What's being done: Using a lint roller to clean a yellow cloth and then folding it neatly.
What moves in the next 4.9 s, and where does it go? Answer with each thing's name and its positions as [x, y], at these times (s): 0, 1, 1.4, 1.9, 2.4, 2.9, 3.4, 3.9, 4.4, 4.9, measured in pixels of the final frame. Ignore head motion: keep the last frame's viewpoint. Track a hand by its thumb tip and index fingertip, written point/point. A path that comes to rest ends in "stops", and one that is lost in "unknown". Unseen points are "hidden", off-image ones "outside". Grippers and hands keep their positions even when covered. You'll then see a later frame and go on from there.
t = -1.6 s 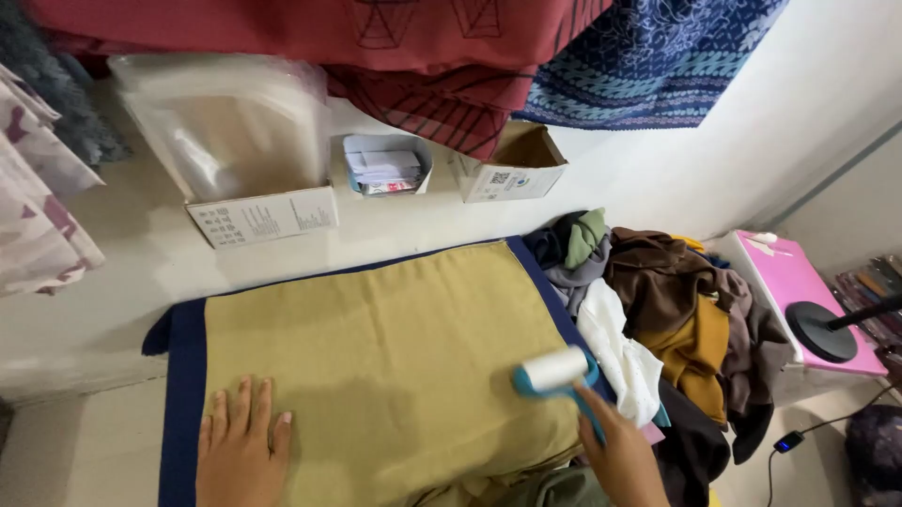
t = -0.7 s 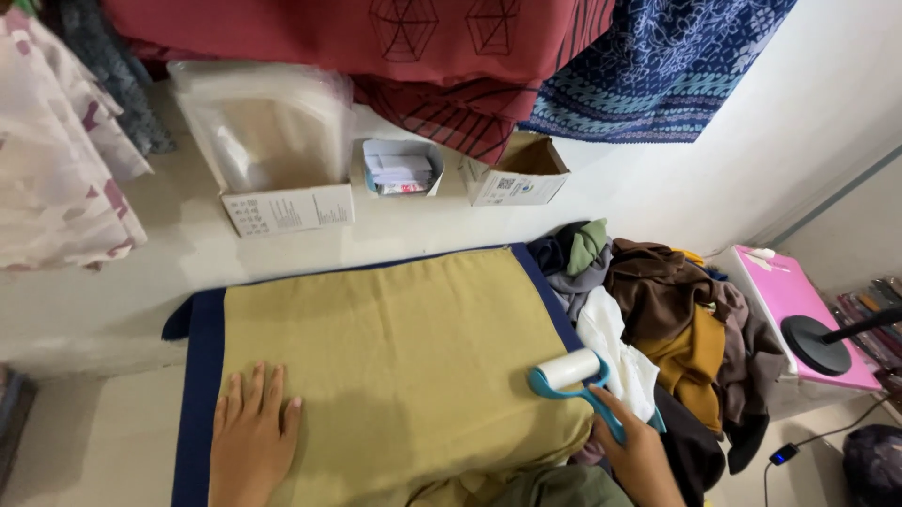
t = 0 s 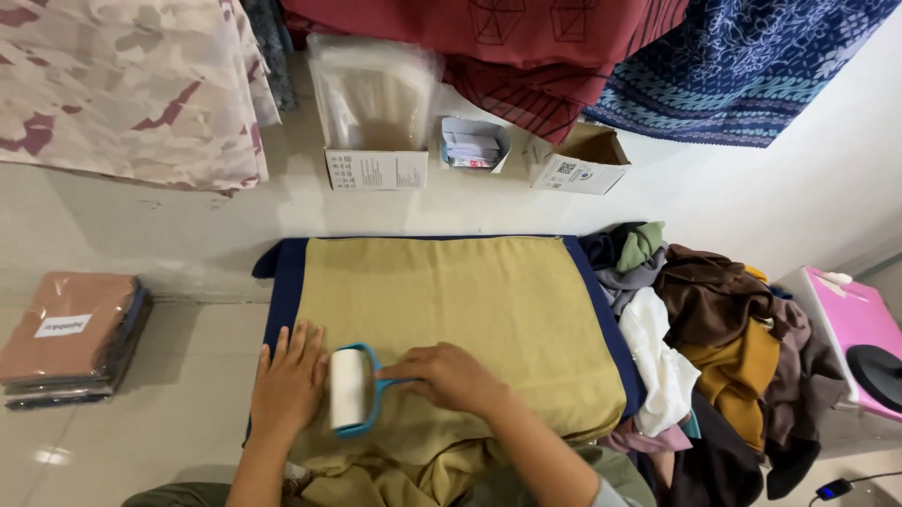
blue-handled lint roller: [354, 389] [454, 388] [482, 368] [549, 353] [448, 322] [560, 307] [430, 292] [607, 300] [558, 292] [567, 313]
left hand: [326, 359]/[317, 328] [336, 358]/[324, 325] [332, 358]/[320, 323] [335, 351]/[318, 319] [351, 343]/[342, 310] [348, 321]/[334, 290] [340, 307]/[325, 275] stops
right hand: [410, 392]/[384, 375] [498, 393]/[478, 374] [523, 372]/[501, 351] [591, 365]/[574, 340] [502, 321]/[468, 305] [611, 317]/[583, 294] [474, 291]/[449, 273] [645, 322]/[628, 296] [573, 319]/[577, 298] [579, 352]/[584, 324]

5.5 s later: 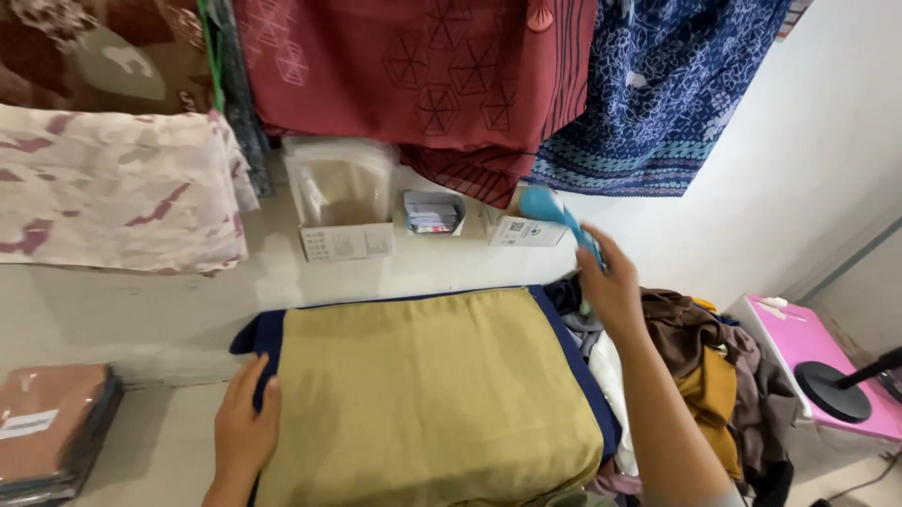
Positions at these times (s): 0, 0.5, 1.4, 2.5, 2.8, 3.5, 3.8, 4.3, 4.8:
blue-handled lint roller: [550, 210] [539, 217] [539, 217] [539, 217] [539, 217] [539, 217] [539, 217] [539, 217] [456, 318]
yellow cloth: [426, 397] [426, 397] [432, 408] [417, 386] [408, 386] [409, 390] [418, 400] [421, 394] [421, 394]
left hand: [277, 387]/[264, 362] [241, 472]/[242, 493] outside [267, 306]/[263, 309] [277, 329]/[271, 333] [264, 436]/[254, 428] [277, 446]/[271, 435] [257, 436]/[254, 428] [256, 430]/[252, 421]
right hand: [580, 253]/[579, 227] [618, 281]/[595, 274] [589, 442]/[586, 444] [542, 273]/[547, 281] [525, 298]/[531, 303] [579, 404]/[590, 416] [596, 415]/[599, 412] [563, 228]/[579, 218] [506, 366]/[514, 347]

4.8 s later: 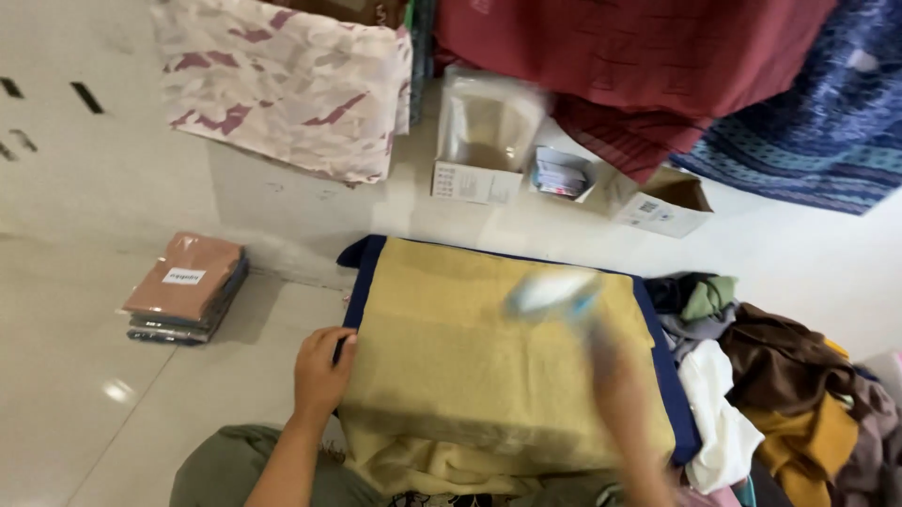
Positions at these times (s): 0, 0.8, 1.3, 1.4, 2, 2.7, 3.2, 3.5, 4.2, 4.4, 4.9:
blue-handled lint roller: [555, 297] [394, 281] [494, 411] [471, 331] [500, 409] [504, 274] [542, 448] [570, 366] [589, 414] [621, 447] [603, 283]
left hand: [354, 342]/[351, 334] [371, 351]/[361, 323] [403, 340]/[391, 313] [410, 345]/[398, 313] [414, 351]/[401, 315] [410, 353]/[398, 316] [411, 355]/[400, 317] [409, 353]/[396, 317] [407, 357]/[397, 319] stops
right hand: [597, 360]/[610, 344] [409, 311]/[411, 283] [515, 479]/[519, 442] [476, 383]/[487, 350] [500, 444]/[512, 411] [505, 304]/[517, 281] [554, 506]/[568, 479] [579, 419]/[593, 388] [603, 482]/[617, 448] outside/[641, 478] [611, 307]/[622, 292]

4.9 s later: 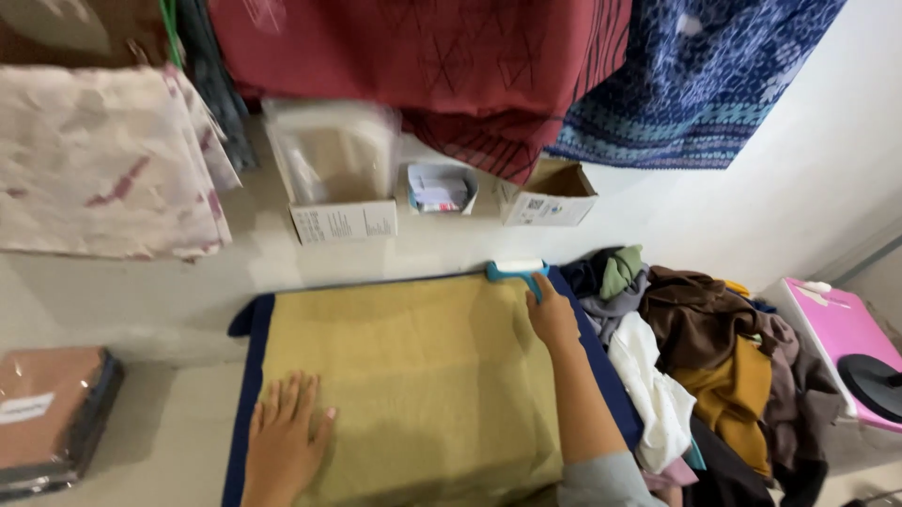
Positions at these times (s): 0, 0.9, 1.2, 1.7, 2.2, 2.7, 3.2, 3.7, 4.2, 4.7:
blue-handled lint roller: [519, 272] [636, 247] [611, 182] [580, 208] [580, 208] [580, 208] [580, 208] [580, 208] [580, 208] [567, 175]
yellow cloth: [409, 392] [409, 392] [409, 392] [436, 403] [436, 409] [441, 421] [423, 389] [417, 374] [416, 390] [416, 390]
left hand: [330, 419]/[307, 378] [272, 415]/[262, 396] [295, 409]/[271, 369] [264, 484]/outside outside outside [236, 304]/[240, 308] [277, 322]/[272, 328] [230, 340]/[218, 330] [202, 399]/[202, 390]
right hand: [530, 296]/[537, 278] [678, 326]/[681, 289] [645, 217]/[638, 194] [638, 408]/[634, 415] [621, 445]/[621, 440] [650, 426]/[633, 424] [571, 260]/[574, 266] [549, 295]/[559, 302] [623, 252]/[604, 258] [601, 199]/[606, 178]

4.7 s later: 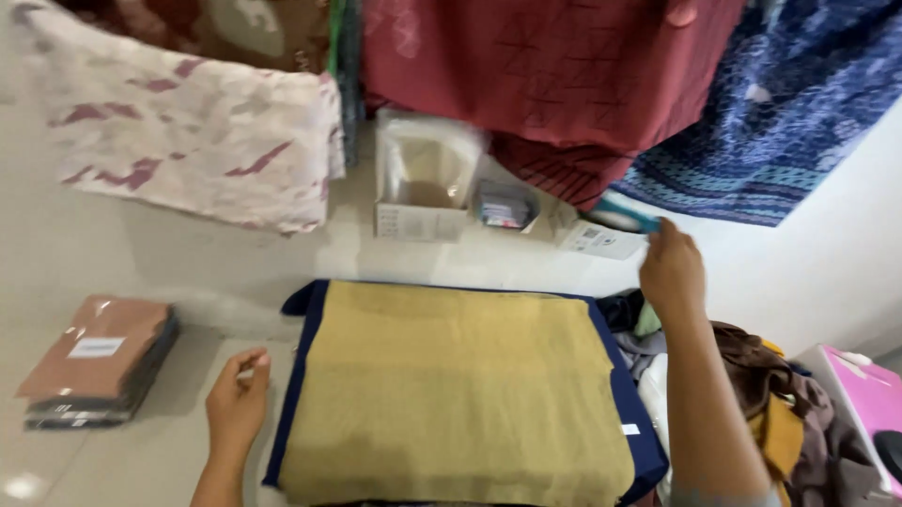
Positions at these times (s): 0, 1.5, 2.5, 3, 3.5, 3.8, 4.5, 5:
blue-handled lint roller: [624, 214] [448, 419] [509, 433] [480, 314] [570, 447] [536, 326] [591, 476] [565, 315]
left hand: [264, 364]/[263, 357] [363, 391]/[351, 356] [362, 397]/[345, 355] [360, 397]/[344, 355] [362, 401]/[347, 355] [362, 405]/[348, 359] stops
right hand: [654, 240]/[661, 222] [466, 476]/[468, 439] [523, 503]/[531, 458] [487, 347]/[495, 323] outside/[593, 475] [543, 359]/[549, 338] outside [573, 343]/[582, 325]

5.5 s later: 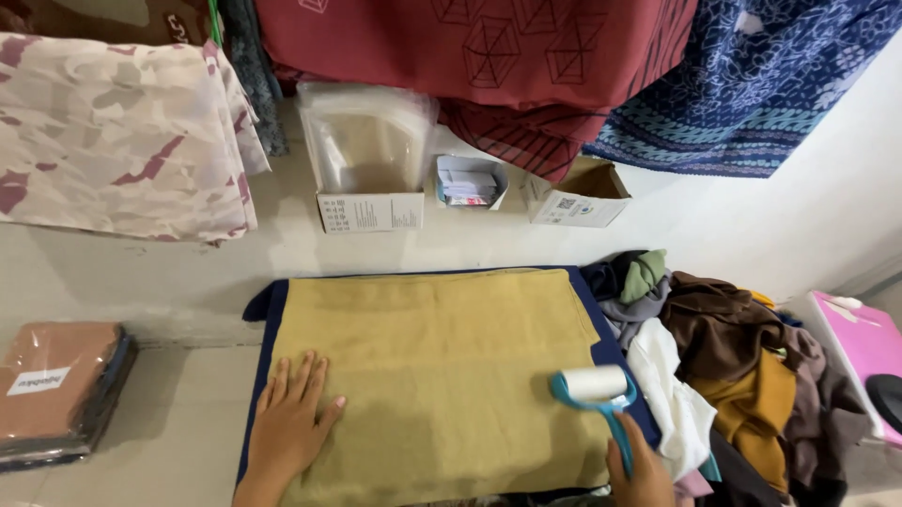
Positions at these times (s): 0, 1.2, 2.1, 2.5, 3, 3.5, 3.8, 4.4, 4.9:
blue-handled lint roller: [595, 387] [574, 427] [594, 185] [598, 202] stops
yellow cloth: [434, 383] [434, 383] [434, 383] [434, 383] [434, 387] [436, 397] [437, 388] [441, 329] [438, 354]
left hand: [340, 404]/[318, 358] [304, 429]/[290, 391] [299, 428]/[282, 390] [275, 440]/[262, 416] outside outside outside [223, 307]/[231, 310] [254, 441]/[257, 459]
right hand: [611, 451]/[621, 416] [635, 448]/[605, 422] [618, 213]/[619, 191] [649, 308]/[635, 321] [632, 442]/[625, 445] [613, 455]/[628, 454] [613, 460]/[628, 452] [654, 278]/[657, 265] [619, 388]/[610, 379]

